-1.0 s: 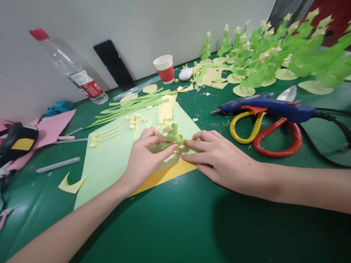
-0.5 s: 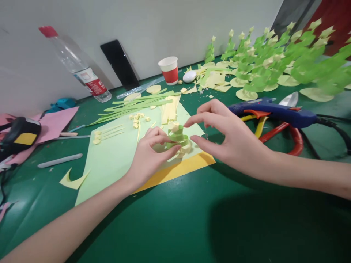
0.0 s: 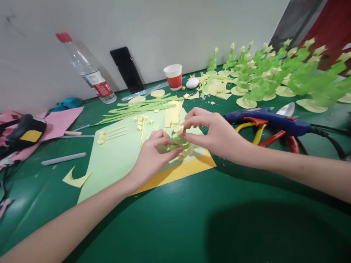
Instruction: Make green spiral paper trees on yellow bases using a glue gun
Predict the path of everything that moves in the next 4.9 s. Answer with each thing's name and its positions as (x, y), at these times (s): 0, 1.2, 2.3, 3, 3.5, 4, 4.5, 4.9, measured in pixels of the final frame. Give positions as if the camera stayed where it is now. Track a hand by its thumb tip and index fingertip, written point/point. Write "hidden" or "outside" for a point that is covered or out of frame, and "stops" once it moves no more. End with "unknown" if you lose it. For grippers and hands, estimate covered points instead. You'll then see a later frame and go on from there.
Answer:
left hand: (182, 148)/(180, 151) (171, 139)/(173, 137) (178, 141)/(173, 146) (177, 141)/(175, 146) (176, 141)/(168, 149) (176, 141)/(172, 147) stops
right hand: (179, 137)/(179, 138) (180, 136)/(180, 140) (181, 137)/(180, 140) (180, 138)/(180, 141) (254, 68)/(241, 75) (278, 76)/(261, 77) (278, 77)/(261, 75) (296, 68)/(279, 69)

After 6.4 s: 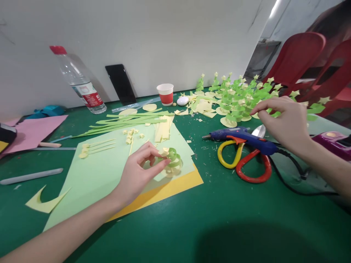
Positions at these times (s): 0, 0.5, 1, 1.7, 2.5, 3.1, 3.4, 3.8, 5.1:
right hand: (263, 112)/(252, 118) (248, 125)/(240, 135) (204, 186)/(194, 191) (205, 185)/(194, 191) (203, 177)/(193, 182) (172, 158)/(167, 155) (171, 155)/(167, 157) (172, 154)/(170, 157) (172, 156)/(171, 158)

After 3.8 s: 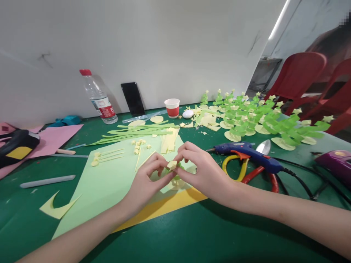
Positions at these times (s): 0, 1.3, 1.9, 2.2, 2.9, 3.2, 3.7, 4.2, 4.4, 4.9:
green spiral paper tree with yellow star and base: (176, 173) (176, 174) (174, 173) (173, 173) (175, 171) (177, 171) (174, 172) (175, 166) stops
left hand: (174, 170)/(173, 177) (175, 170)/(170, 177) (160, 173)/(164, 163) (158, 177)/(169, 156) (164, 175)/(174, 153) (168, 176)/(179, 158) (164, 165)/(172, 157) (163, 160)/(167, 153) (164, 163)/(170, 153) (167, 165)/(170, 154)
right hand: (178, 167)/(176, 170) (178, 169)/(177, 171) (177, 169)/(175, 167) (178, 169)/(174, 165) (177, 162)/(176, 158) (175, 162)/(180, 165) (176, 169)/(181, 173) (179, 162)/(186, 166) stops

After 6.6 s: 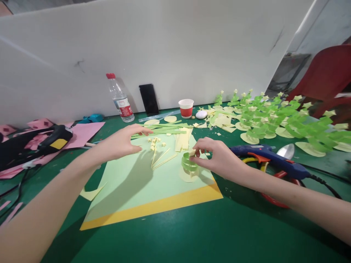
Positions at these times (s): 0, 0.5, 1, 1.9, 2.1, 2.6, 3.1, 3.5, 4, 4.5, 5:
green spiral paper tree with yellow star and base: (189, 165) (189, 162) (187, 157) (189, 157) (189, 156) (189, 156) (189, 158) stops
left hand: (142, 145)/(147, 138) (152, 141)/(157, 130) (181, 168)/(184, 170) (190, 170)/(181, 173) (189, 170)/(182, 172) (188, 171)/(183, 171) (189, 171)/(181, 172) (189, 171)/(180, 173) (180, 157)/(171, 166) (164, 156)/(158, 161) (171, 164)/(162, 171)
right hand: (191, 158)/(195, 161) (191, 156)/(196, 158) (189, 152)/(192, 154) (188, 153)/(189, 154) (188, 153)/(188, 153) (189, 151)/(190, 153) (188, 152)/(191, 155) stops

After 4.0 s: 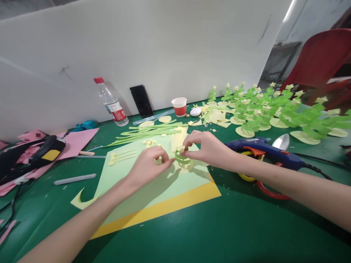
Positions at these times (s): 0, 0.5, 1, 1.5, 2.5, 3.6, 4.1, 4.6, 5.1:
left hand: (174, 159)/(166, 168) (158, 159)/(152, 164) (165, 167)/(157, 175) (177, 161)/(174, 160) (185, 158)/(181, 143) (184, 156)/(179, 147) (183, 155)/(177, 149) (183, 156)/(178, 156) (184, 155)/(183, 155)

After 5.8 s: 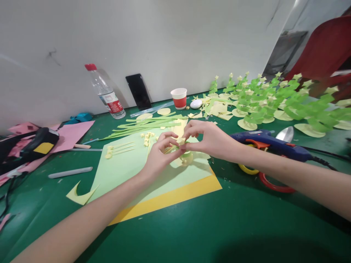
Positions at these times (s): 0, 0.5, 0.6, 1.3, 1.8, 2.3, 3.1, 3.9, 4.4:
right hand: (183, 147)/(183, 146) (184, 146)/(184, 146) (184, 146)/(184, 146) (199, 131)/(197, 134) (206, 145)/(206, 146) (220, 112)/(221, 118) (210, 122)/(212, 120) (200, 106)/(202, 103) (203, 98)/(205, 94)

